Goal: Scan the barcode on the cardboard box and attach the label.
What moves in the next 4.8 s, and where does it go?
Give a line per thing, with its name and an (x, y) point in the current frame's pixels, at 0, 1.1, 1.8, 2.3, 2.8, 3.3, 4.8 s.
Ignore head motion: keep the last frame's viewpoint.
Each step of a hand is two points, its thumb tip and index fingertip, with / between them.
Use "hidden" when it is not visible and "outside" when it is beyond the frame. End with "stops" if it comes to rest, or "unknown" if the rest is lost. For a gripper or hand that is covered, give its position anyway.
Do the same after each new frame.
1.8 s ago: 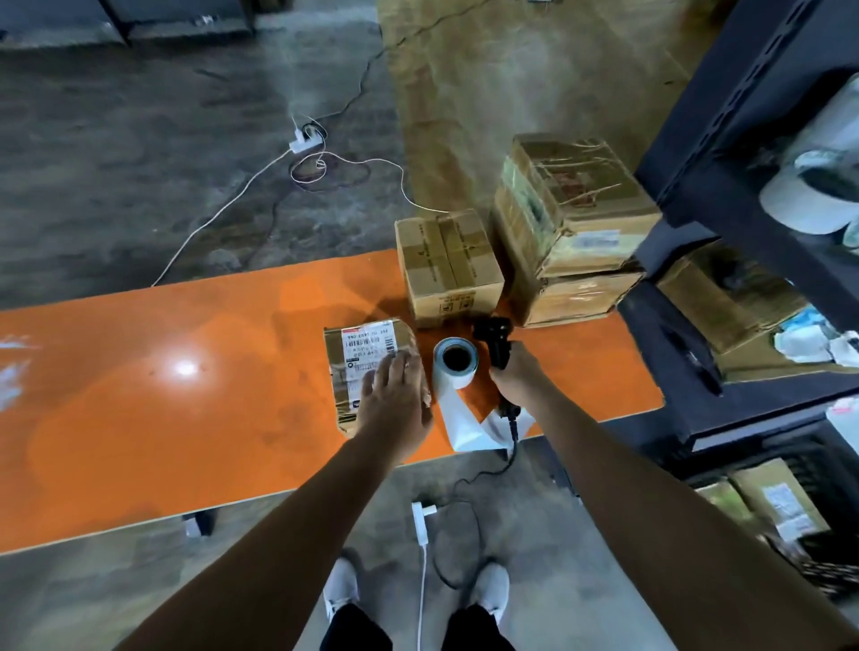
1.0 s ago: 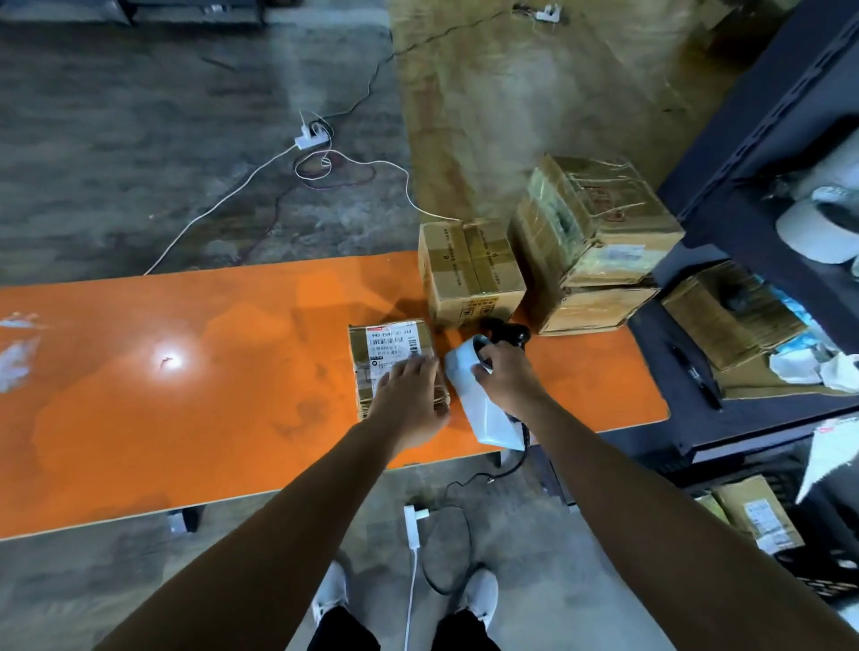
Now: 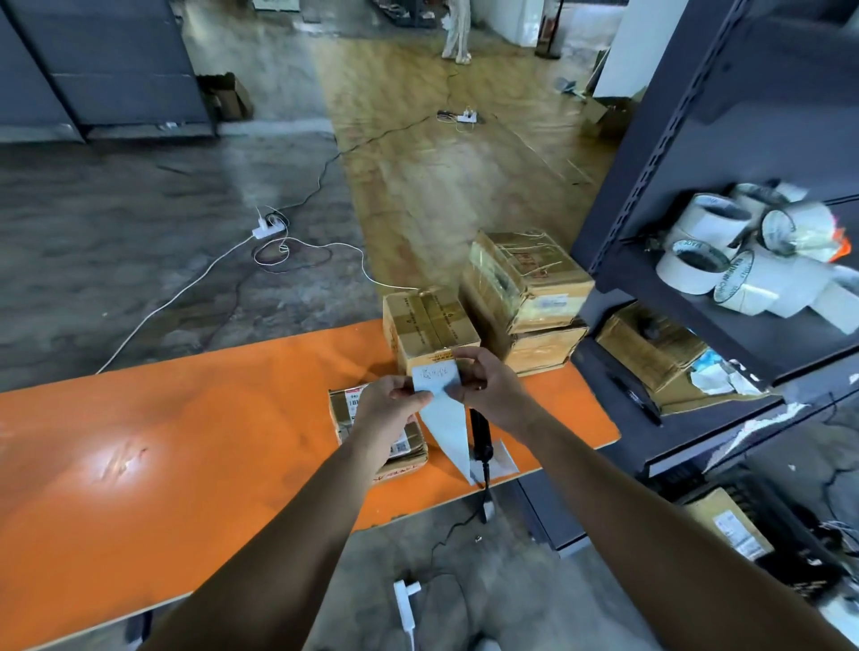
label roll with trailing backing paper: (443, 380) (459, 387) (464, 397) (459, 415) (448, 418) (456, 414) (456, 414)
small white label: (435, 376) (452, 381) (449, 388) (431, 405) (407, 416) (400, 430) (402, 463)
left hand: (430, 398)/(423, 389) (440, 393)/(431, 379) (431, 393)/(428, 400) (410, 412)/(415, 417) (386, 423)/(392, 424) (377, 429)/(383, 435) (376, 449)/(354, 431)
right hand: (445, 387)/(450, 357) (465, 413)/(467, 369) (477, 409)/(462, 362) (473, 420)/(451, 378) (455, 437)/(441, 393) (417, 421)/(422, 424) (408, 430)/(418, 430)

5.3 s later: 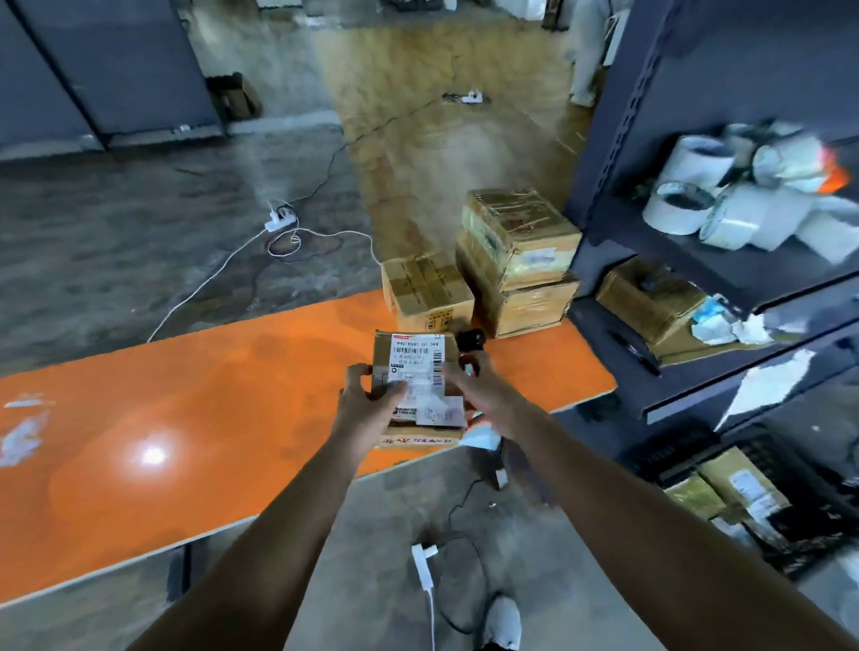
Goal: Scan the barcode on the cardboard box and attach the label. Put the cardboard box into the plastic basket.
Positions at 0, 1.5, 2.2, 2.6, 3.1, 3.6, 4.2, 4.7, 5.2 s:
small cardboard box with red print: (417, 387) hidden outside outside outside outside (758, 544) (717, 553) (717, 558)
small white label: (440, 411) hidden hidden outside outside outside (782, 541) (744, 571) (741, 574)

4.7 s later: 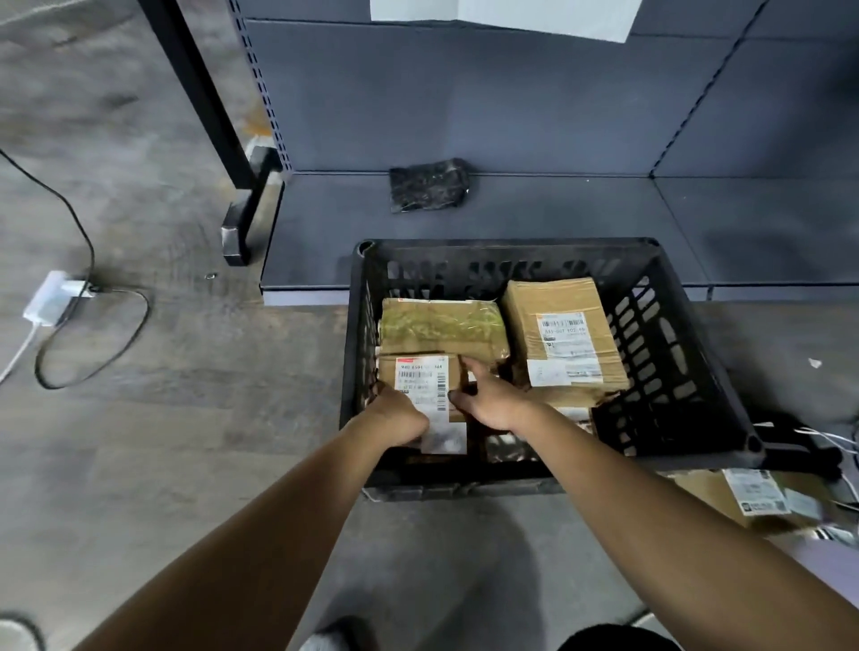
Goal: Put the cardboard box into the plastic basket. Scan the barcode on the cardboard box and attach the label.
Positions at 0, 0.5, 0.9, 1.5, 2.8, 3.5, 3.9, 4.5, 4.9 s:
left hand: (419, 419)/(414, 406) (423, 420)/(404, 392) (437, 418)/(388, 337) unknown
right hand: (448, 392)/(462, 355) (448, 403)/(460, 367) (486, 357)/(500, 322) unknown

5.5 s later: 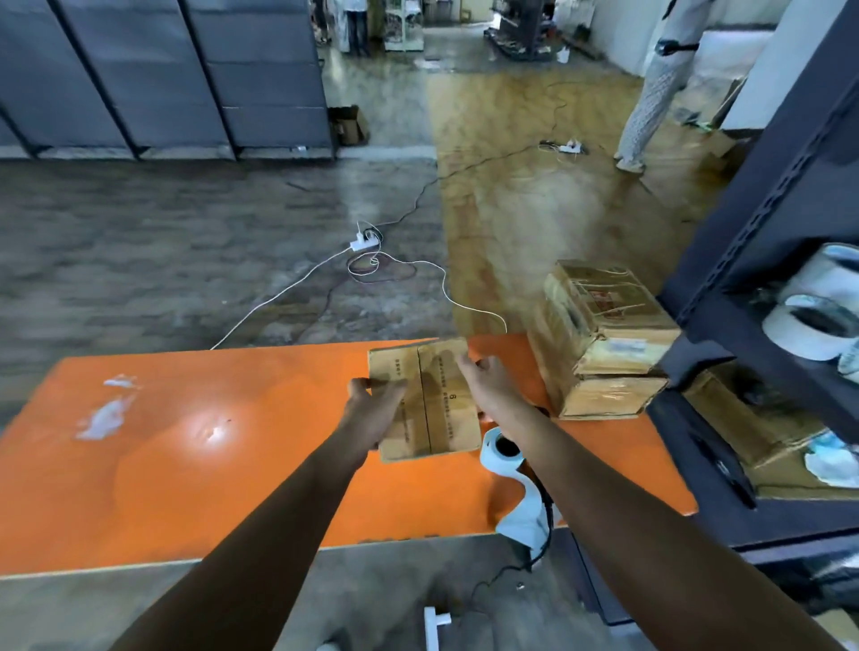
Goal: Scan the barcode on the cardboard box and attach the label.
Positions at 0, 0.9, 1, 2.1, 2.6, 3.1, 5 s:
taped brown cardboard box: (424, 399) (391, 403) (393, 403) (392, 422) (403, 429) (408, 432) (434, 414)
black barcode scanner: (536, 442) (536, 442) (536, 442) (536, 442) (536, 442) (536, 442) (477, 384)
left hand: (403, 380)/(377, 386) (348, 359)/(351, 385) (355, 363)/(353, 391) unknown
right hand: (459, 353)/(471, 367) (416, 368)/(432, 370) (423, 362)/(437, 372) (414, 433)/(434, 370) (415, 446)/(453, 387) (420, 457)/(447, 394) (458, 370)/(469, 395)

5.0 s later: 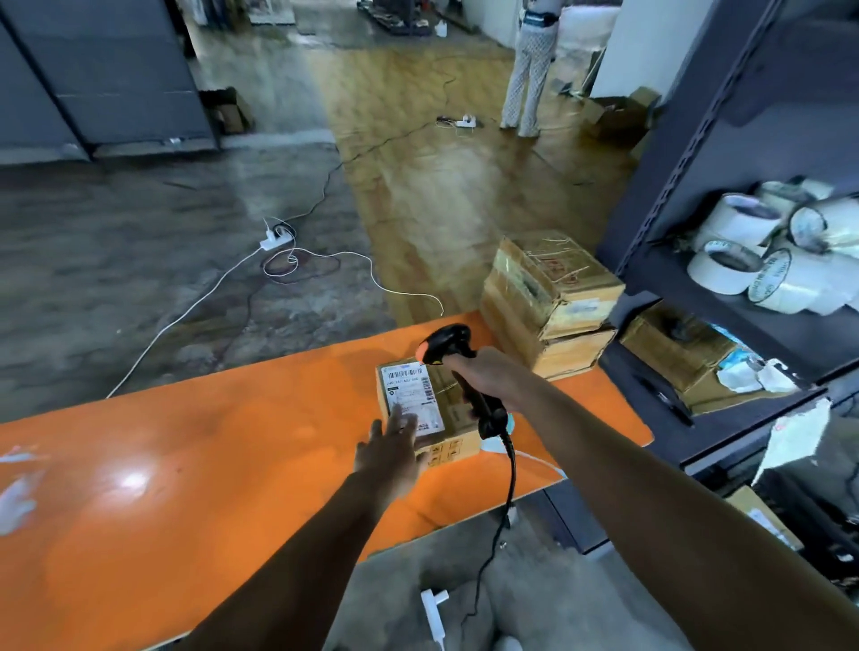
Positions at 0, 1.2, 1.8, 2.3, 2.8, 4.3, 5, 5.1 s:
black barcode scanner: (463, 370) (531, 398) (514, 397) stops
label roll with trailing backing paper: (498, 434) (498, 434) (494, 421) (476, 404) (471, 382) (502, 379) (521, 368) (519, 374)
left hand: (426, 451)/(411, 413) (475, 424)/(459, 392) (469, 428)/(455, 394) (450, 435)/(439, 406) (454, 380)/(448, 381) (475, 400)/(457, 376) (471, 381)/(473, 390) (461, 386)/(466, 398)
right hand: (442, 361)/(457, 383) (520, 404)/(524, 408) (493, 420)/(496, 414) (475, 416)/(481, 415) (481, 404)/(478, 395) (494, 399)/(499, 361) (508, 396)/(500, 352) (507, 397)/(499, 356)

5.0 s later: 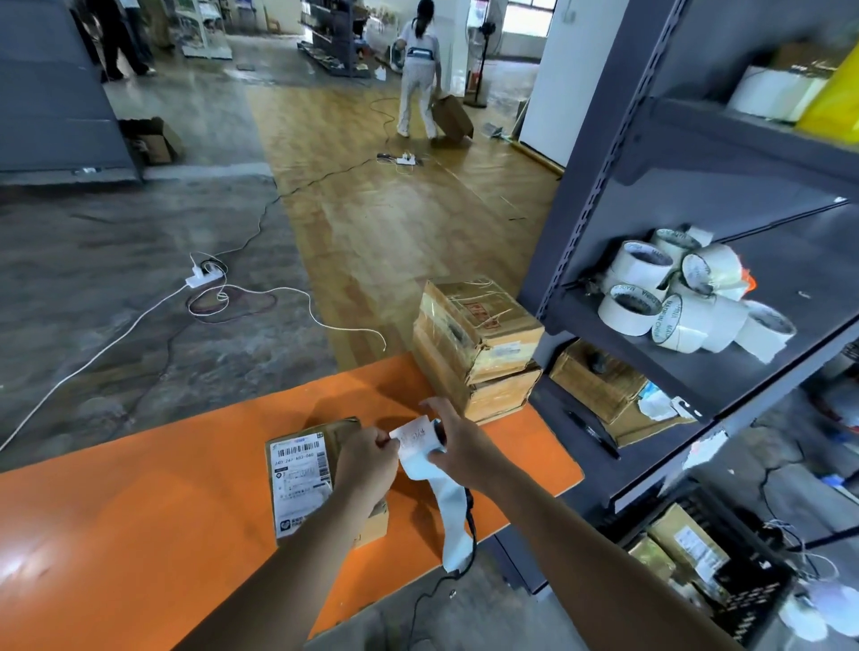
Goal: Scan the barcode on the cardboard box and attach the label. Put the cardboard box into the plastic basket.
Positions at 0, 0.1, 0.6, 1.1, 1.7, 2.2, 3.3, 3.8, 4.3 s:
taped brown cardboard box: (323, 483) (323, 483) (323, 483) (323, 483) (323, 483) (323, 483) (320, 488) (309, 477) (523, 602)
label roll with trailing backing paper: (424, 440) (424, 446) (403, 485) (391, 476) stops
small white label: (413, 435) (404, 438) (372, 469) (351, 483) (360, 495) (361, 501) (359, 503) (339, 511) outside
left hand: (393, 438)/(394, 449) (382, 444)/(386, 458) (343, 484)/(355, 487) (321, 499)/(331, 499) (337, 506)/(331, 506) (336, 507)/(330, 509) (308, 499)/(264, 502) (284, 486)/(239, 474) (508, 645)/(450, 537)
right hand: (431, 452)/(422, 404) (431, 452)/(422, 408) (414, 486)/(401, 452) (376, 458)/(379, 469) (371, 473)/(378, 478) (376, 481)/(382, 493) (358, 460)/(368, 472) (334, 456)/(354, 457) (581, 623)/(613, 630)

